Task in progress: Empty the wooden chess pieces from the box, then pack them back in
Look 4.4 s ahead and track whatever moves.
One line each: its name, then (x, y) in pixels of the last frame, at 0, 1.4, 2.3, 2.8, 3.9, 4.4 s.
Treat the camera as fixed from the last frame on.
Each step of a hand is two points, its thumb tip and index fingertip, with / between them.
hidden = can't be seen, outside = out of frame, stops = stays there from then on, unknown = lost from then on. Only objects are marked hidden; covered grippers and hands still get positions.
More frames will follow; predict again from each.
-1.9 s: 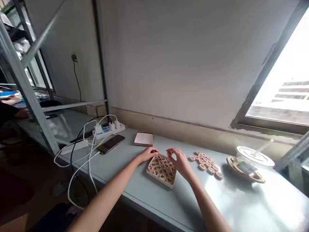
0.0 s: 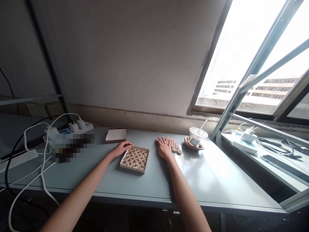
round wooden chess piece, black character: hidden (146, 155) (146, 154) (147, 146) hidden hidden
right hand: (159, 145)/(155, 141) (145, 154)/(144, 152) (145, 155)/(144, 154) (145, 143)/(144, 144) (140, 157)/(141, 153) (141, 156)/(144, 153)

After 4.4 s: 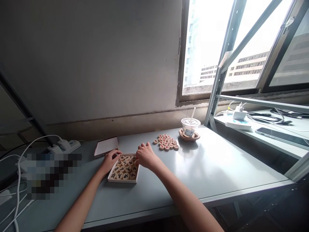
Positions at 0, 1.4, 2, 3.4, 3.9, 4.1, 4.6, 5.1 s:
round wooden chess piece, black character: hidden hidden hidden (132, 171) (144, 152) (150, 153) hidden hidden
right hand: (135, 164)/(139, 159) (137, 154)/(138, 155) (132, 168)/(131, 162) (132, 175)/(132, 171) (145, 152)/(144, 152) (148, 151)/(149, 148) (142, 150)/(140, 147) (132, 158)/(132, 156)

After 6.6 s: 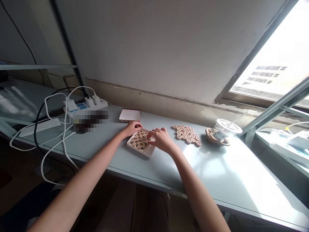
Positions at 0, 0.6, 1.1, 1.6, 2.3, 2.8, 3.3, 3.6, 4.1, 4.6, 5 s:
round wooden chess piece, black character: hidden (145, 145) (145, 144) (175, 132) hidden hidden hidden hidden hidden hidden hidden
round wooden chess piece, black character: hidden (142, 148) (142, 148) (142, 148) (148, 143) hidden hidden hidden hidden hidden hidden
round wooden chess piece, black character: hidden hidden hidden hidden hidden hidden (149, 133) (167, 127) hidden hidden hidden
right hand: (147, 142)/(149, 138) (165, 130)/(163, 125) (146, 146)/(144, 142) (175, 133)/(175, 129) (149, 145)/(147, 142) (168, 136)/(165, 132) (148, 134)/(149, 131) (169, 126)/(167, 127) (153, 133)/(152, 128) (156, 132)/(158, 129) (155, 135)/(153, 132)

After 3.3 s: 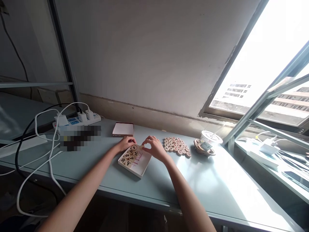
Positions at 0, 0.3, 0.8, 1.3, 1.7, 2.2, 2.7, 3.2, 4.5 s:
round wooden chess piece, black character: (142, 147) (159, 140) hidden hidden hidden hidden hidden hidden hidden
round wooden chess piece, black character: hidden hidden hidden hidden hidden (131, 160) (147, 144) hidden hidden
right hand: (141, 148)/(142, 145) (161, 140)/(159, 140) (146, 147)/(144, 142) (149, 146)/(150, 143) (148, 149)/(146, 146) (132, 161)/(131, 160) (146, 145)/(144, 143) (139, 157)/(136, 152) (134, 151)/(135, 146)

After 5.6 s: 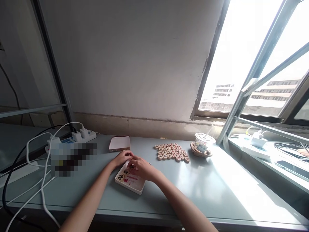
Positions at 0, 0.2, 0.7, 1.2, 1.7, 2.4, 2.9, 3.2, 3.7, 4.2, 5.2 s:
folded chessboard sheet with red print: (132, 177) (132, 177) (132, 177) (132, 177) (132, 177) (132, 177) (132, 177) (124, 173) (151, 171) (153, 172) (126, 164)
round wooden chess piece, black character: (126, 172) (126, 172) (126, 172) (142, 157) hidden hidden hidden hidden hidden hidden hidden
round wooden chess piece, black character: (120, 178) (120, 178) (120, 178) (120, 178) (120, 178) (145, 157) hidden hidden hidden hidden hidden
left hand: (132, 157)/(133, 160) (132, 158)/(134, 159) (132, 158)/(134, 159) (132, 158)/(133, 160) (131, 158)/(132, 160) (130, 159)/(132, 161) (130, 159)/(131, 161) (129, 156)/(131, 158) (127, 154)/(131, 156) (126, 150)/(131, 154) (129, 148)/(134, 150)
right hand: (130, 171)/(128, 169) (134, 165)/(131, 162) (140, 161)/(137, 156) (142, 158)/(139, 156) (152, 153)/(149, 152) (145, 158)/(142, 156) (146, 159)/(143, 156) (128, 181)/(131, 174) (158, 171)/(157, 166) (162, 169)/(164, 162) (137, 159)/(134, 160)

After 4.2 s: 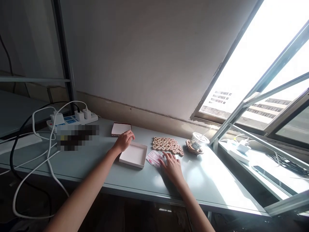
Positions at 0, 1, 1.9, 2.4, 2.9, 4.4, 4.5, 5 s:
folded chessboard sheet with red print: (155, 159) (133, 149) (138, 152) (151, 155) stops
round wooden chess piece, black character: hidden hidden hidden (156, 145) (144, 144) hidden hidden hidden
left hand: (130, 136)/(134, 140) (133, 135)/(136, 137) (136, 147)/(139, 139) (134, 140)/(136, 135) (136, 143)/(134, 145) (140, 148)/(139, 147) stops
right hand: (161, 158)/(163, 152) (139, 146)/(136, 146) (138, 149)/(134, 150) (155, 146)/(154, 144) (144, 146)/(145, 144) (143, 150)/(143, 147) (141, 151)/(141, 149) (143, 147)/(143, 148)

